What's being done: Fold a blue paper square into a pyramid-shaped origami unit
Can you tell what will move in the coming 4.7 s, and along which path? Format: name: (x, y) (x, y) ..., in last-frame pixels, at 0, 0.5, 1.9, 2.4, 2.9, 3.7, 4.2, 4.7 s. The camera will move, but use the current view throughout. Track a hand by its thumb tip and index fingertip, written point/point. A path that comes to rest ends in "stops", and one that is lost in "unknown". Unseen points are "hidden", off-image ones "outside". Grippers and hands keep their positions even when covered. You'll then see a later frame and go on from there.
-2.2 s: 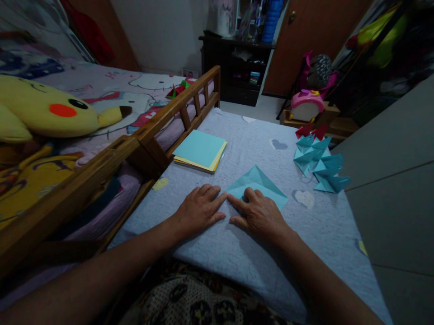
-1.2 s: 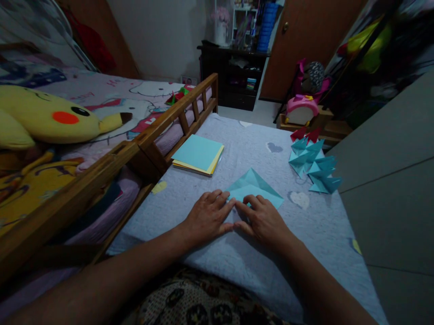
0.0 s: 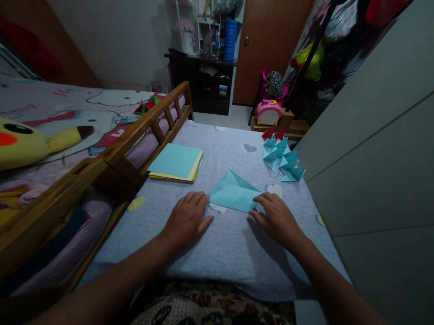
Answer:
blue origami paper: (233, 191) (230, 189) (236, 193) (231, 206) (232, 201) (233, 191) (229, 194) (228, 194)
left hand: (210, 213)/(210, 198) (215, 204)/(219, 204) (213, 188)/(220, 186) (216, 209)/(226, 205) (215, 211)/(219, 212) (212, 197)/(221, 185) (211, 200)/(220, 194) (210, 202)/(218, 196)
right hand: (252, 211)/(252, 204) (243, 206)/(240, 208) (260, 196)/(246, 185) (247, 216)/(229, 203) (250, 213)/(241, 211) (246, 195)/(247, 187) (246, 198)/(238, 195) (244, 197)/(234, 194)

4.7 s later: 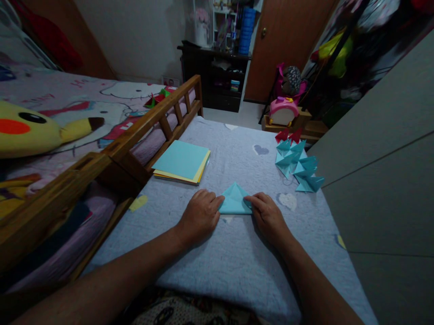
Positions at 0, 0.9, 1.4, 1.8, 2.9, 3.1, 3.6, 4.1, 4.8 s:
left hand: (215, 208)/(224, 201) (237, 223)/(241, 204) (239, 224)/(238, 201) (239, 224)/(237, 200) (239, 223)/(237, 199) (239, 223)/(237, 199) (240, 223)/(237, 200) (239, 224)/(238, 204) (238, 221)/(239, 207)

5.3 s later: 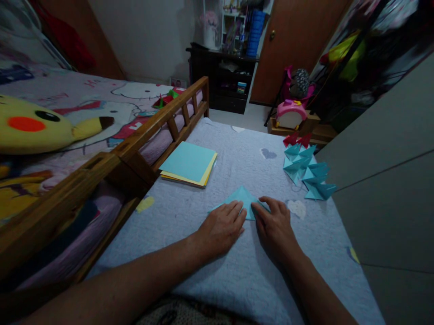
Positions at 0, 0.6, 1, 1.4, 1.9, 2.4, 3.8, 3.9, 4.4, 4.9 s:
left hand: (244, 227)/(246, 212) (239, 229)/(242, 213) (226, 239)/(234, 218) (222, 236)/(226, 220) (220, 236)/(225, 219) (220, 235)/(226, 219) (210, 240)/(205, 221) (210, 233)/(205, 218) (230, 244)/(230, 222) (212, 238)/(213, 220)
right hand: (260, 214)/(251, 205) (252, 218)/(245, 215) (234, 237)/(235, 214) (234, 243)/(238, 218) (260, 239)/(259, 219) (280, 239)/(276, 219) (250, 235)/(245, 218) (249, 235)/(245, 218) (249, 237)/(246, 218) (278, 241)/(273, 224)

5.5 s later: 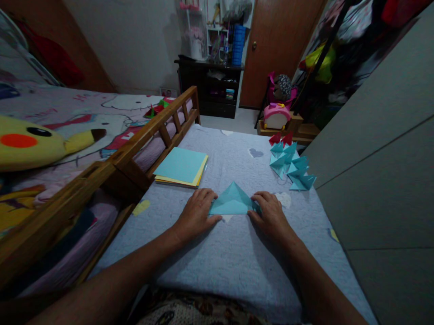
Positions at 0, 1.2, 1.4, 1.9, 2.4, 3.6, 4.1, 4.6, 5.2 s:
left hand: (218, 214)/(218, 200) (222, 202)/(222, 189) (222, 203)/(223, 194) (221, 205)/(223, 197) (220, 203)/(221, 195) (220, 201)/(222, 192) (220, 199)/(221, 189) (221, 199)/(222, 197) (222, 197)/(224, 199)
right hand: (252, 209)/(250, 201) (255, 204)/(249, 198) (252, 205)/(249, 202) (256, 199)/(252, 200) (277, 202)/(270, 190) (258, 202)/(256, 191) (259, 207)/(257, 196) (255, 208)/(252, 204) (256, 207)/(251, 206)

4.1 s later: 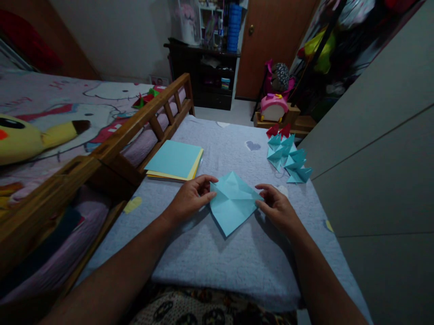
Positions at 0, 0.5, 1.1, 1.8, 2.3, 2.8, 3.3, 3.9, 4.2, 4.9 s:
blue origami paper: (233, 200) (230, 197) (231, 203) (231, 205) (232, 205) (237, 210) (237, 214) (237, 217) (235, 222) (227, 208)
left hand: (216, 194)/(218, 183) (218, 194)/(219, 192) (218, 193)/(221, 194) (223, 199)/(222, 200) (222, 199)/(224, 196) (231, 203)/(234, 205) (239, 207)/(239, 207) (238, 209)/(239, 211) (235, 207)/(236, 209) (225, 195)/(224, 197)
right hand: (256, 201)/(254, 190) (253, 202)/(250, 198) (254, 201)/(249, 201) (247, 204)/(250, 197) (249, 205)/(245, 205) (247, 206)/(247, 205) (245, 207)/(244, 209) (244, 208)/(245, 211) (243, 212)/(243, 201) (250, 218)/(237, 206)

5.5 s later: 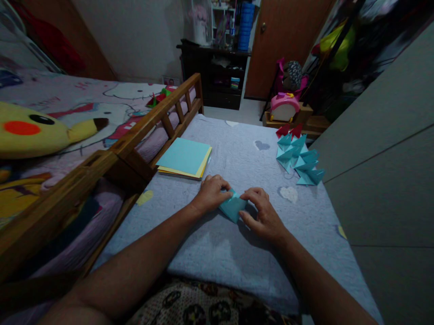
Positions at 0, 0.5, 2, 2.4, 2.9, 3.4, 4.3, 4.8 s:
left hand: (230, 193)/(230, 193) (229, 192)/(230, 188) (223, 207)/(229, 191) (223, 206)/(229, 200) (222, 207)/(234, 198) (224, 207)/(233, 200) (230, 246)/(238, 225) (229, 244)/(236, 225)
right hand: (242, 212)/(240, 203) (240, 211)/(237, 198) (244, 211)/(240, 195) (243, 213)/(236, 206) (242, 213)/(235, 209) (235, 215)/(236, 210) (239, 213)/(242, 188) (250, 198)/(254, 175)

